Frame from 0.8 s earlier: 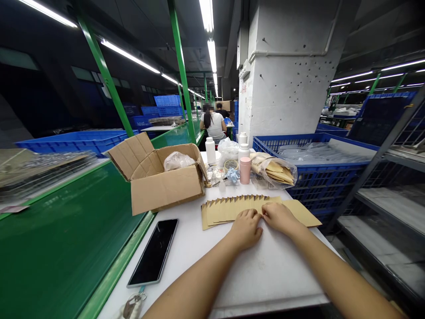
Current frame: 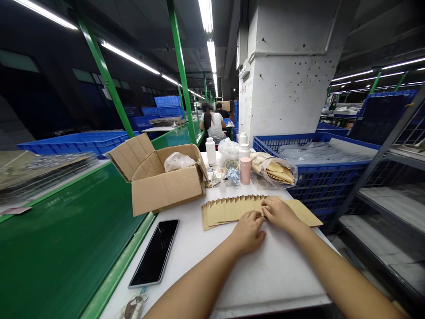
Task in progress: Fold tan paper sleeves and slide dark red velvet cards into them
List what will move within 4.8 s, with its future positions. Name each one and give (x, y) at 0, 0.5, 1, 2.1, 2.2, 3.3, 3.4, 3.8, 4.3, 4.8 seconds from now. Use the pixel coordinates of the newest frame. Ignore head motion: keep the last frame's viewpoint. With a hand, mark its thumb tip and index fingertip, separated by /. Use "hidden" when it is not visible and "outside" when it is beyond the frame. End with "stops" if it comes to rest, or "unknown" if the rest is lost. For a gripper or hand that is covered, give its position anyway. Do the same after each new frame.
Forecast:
left hand: (264, 234)/(269, 220) (271, 245)/(279, 235) (269, 247)/(278, 237) (269, 248)/(279, 238) (268, 248)/(279, 238) (269, 233)/(263, 212) (269, 234)/(263, 212) unknown
right hand: (265, 207)/(263, 208) (269, 207)/(263, 207) (268, 208)/(264, 209) (265, 216)/(263, 212) (265, 216)/(263, 212) (263, 213)/(264, 216) (263, 213)/(263, 216) (261, 212)/(259, 216) (258, 214)/(256, 215) (256, 213)/(254, 214)

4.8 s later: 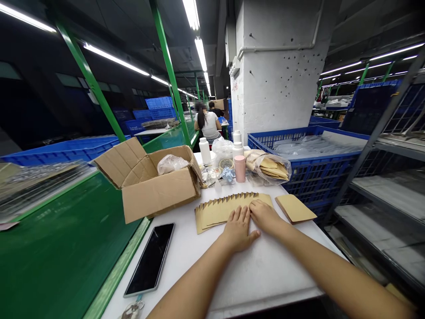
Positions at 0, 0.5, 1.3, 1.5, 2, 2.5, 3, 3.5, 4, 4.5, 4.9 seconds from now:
right hand: (252, 211)/(250, 212) (256, 211)/(250, 210) (255, 210)/(251, 209) (256, 210)/(251, 211) (257, 210)/(255, 214) (256, 207)/(250, 199) (254, 204)/(250, 199) (261, 206)/(256, 199) (256, 212)/(252, 204) stops

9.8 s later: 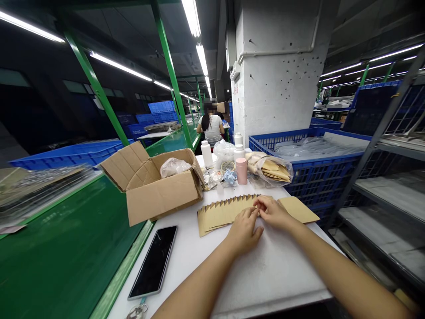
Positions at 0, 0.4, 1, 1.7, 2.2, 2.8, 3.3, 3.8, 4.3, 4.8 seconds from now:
tan paper sleeve: (299, 209) (299, 209) (299, 209) (291, 208) (281, 193) (252, 212) (253, 201) (253, 200) (256, 200) (257, 211)
left hand: (262, 229)/(263, 212) (250, 222)/(254, 218) (255, 221)/(255, 223) (255, 221)/(257, 223) (257, 218)/(259, 216) (255, 213)/(257, 211) (254, 217)/(241, 193) (256, 218)/(240, 194) (256, 219)/(245, 194) (253, 214)/(248, 195)
right hand: (262, 210)/(255, 209) (262, 207)/(257, 206) (271, 198)/(270, 197) (278, 204)/(280, 195) (274, 195)/(276, 183) (252, 220)/(244, 201) (253, 213)/(249, 214) (254, 213)/(251, 214) (255, 213)/(253, 216) (256, 209)/(256, 212)

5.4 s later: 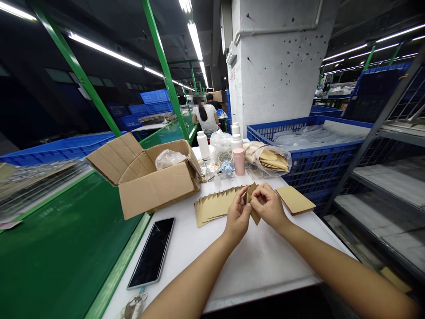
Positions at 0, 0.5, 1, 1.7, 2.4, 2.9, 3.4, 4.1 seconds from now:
tan paper sleeve: (254, 204) (254, 205) (256, 211) (255, 213) (269, 196) stops
dark red velvet card: (244, 199) (244, 199) (246, 198) (248, 194) (263, 183) hidden hidden hidden
left hand: (252, 203)/(247, 187) (252, 203)/(245, 186) (252, 202)/(248, 191) (250, 199)/(248, 204) (256, 221)/(257, 201) (260, 223)/(258, 203) (261, 222)/(260, 200) (263, 220)/(260, 200)
right hand: (254, 198)/(254, 201) (250, 199)/(250, 201) (251, 197)/(252, 196) (253, 193)/(253, 197) (276, 185)/(271, 183) (268, 192)/(269, 189) (268, 191)/(269, 188) (275, 190)/(270, 186)

